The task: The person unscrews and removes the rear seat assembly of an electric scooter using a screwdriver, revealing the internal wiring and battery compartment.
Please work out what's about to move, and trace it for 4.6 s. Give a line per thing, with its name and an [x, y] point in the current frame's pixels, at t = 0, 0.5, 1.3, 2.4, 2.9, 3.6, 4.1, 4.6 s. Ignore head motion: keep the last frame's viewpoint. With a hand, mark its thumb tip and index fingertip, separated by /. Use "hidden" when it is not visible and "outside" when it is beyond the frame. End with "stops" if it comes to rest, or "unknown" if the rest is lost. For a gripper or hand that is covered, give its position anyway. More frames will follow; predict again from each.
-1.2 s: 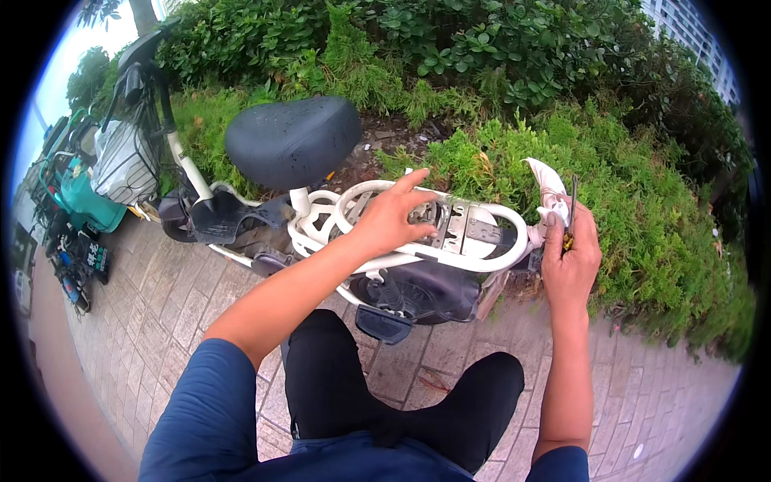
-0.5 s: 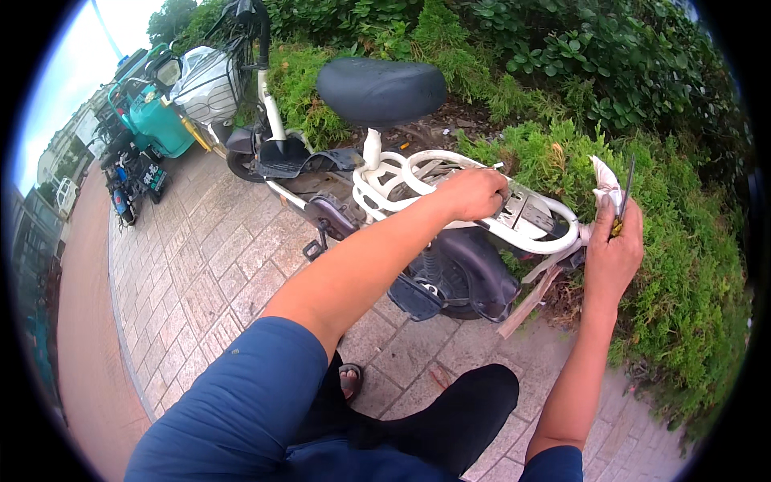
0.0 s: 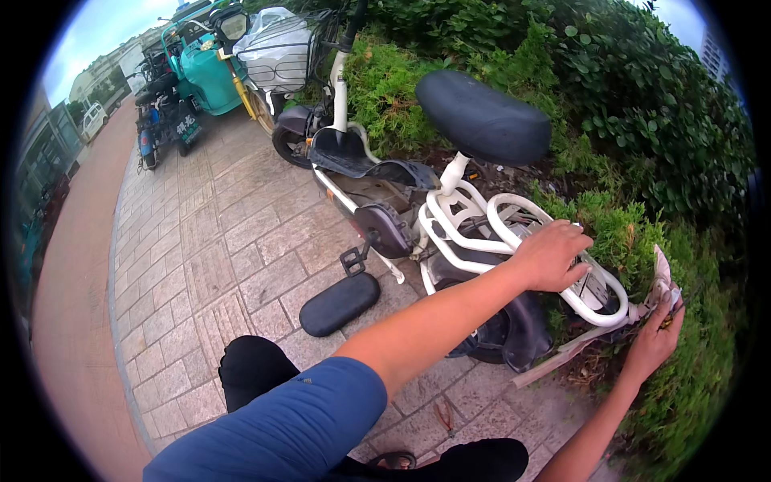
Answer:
black oval seat cushion: [340, 304] [340, 304] [340, 304] [340, 304] [340, 304] [339, 305] [343, 308] [329, 323]
screwdriver with yellow and black handle: [666, 318] [609, 403] [408, 395] [409, 402] [421, 410] [446, 410] stops
short wire harness with white and black connectors: [673, 299] [594, 396] [402, 407] [412, 390] stops
left hand: [583, 269]/[585, 242] [464, 300]/[472, 294] [445, 237]/[435, 218] [440, 217]/[443, 207] [440, 217]/[443, 207] [339, 308]/[335, 283] [327, 320]/[317, 298] [300, 334]/[306, 317]
right hand: [668, 298]/[675, 291] [608, 386]/[610, 379] [402, 404]/[413, 404] [406, 408]/[407, 418] [411, 415]/[419, 422] [440, 421]/[448, 417] stops

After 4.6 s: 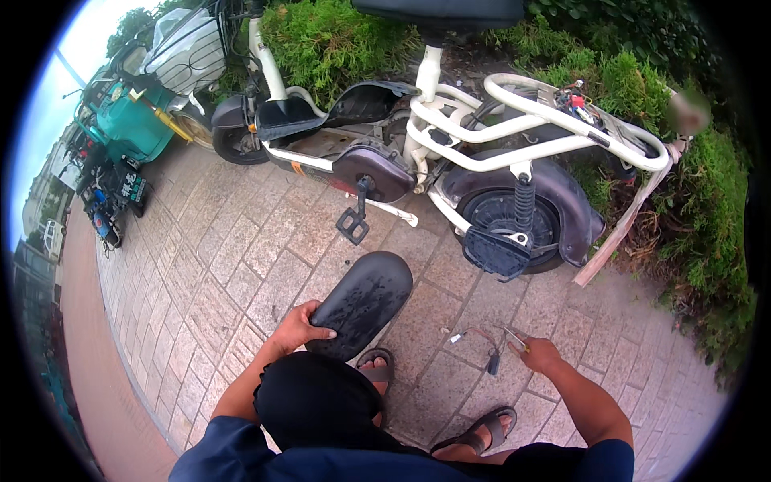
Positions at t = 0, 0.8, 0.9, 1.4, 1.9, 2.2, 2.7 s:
black oval seat cushion: [360, 305] [316, 145] stops
screwdriver with yellow and black handle: [519, 342] [520, 345] [517, 342] [518, 330] [508, 342] [489, 344] [503, 346]
left hand: [334, 333]/[331, 312] [303, 146]/[306, 153] [316, 152]/[309, 159] [391, 271]/[402, 238] [410, 405]/[424, 379] [422, 383]/[425, 374] [471, 360]/[486, 328]
right hand: [522, 355]/[523, 344] [521, 359]/[521, 347] [520, 356]/[519, 341] [512, 343]/[521, 338] [513, 357]/[517, 343] [490, 365]/[497, 342] [483, 363]/[484, 366]

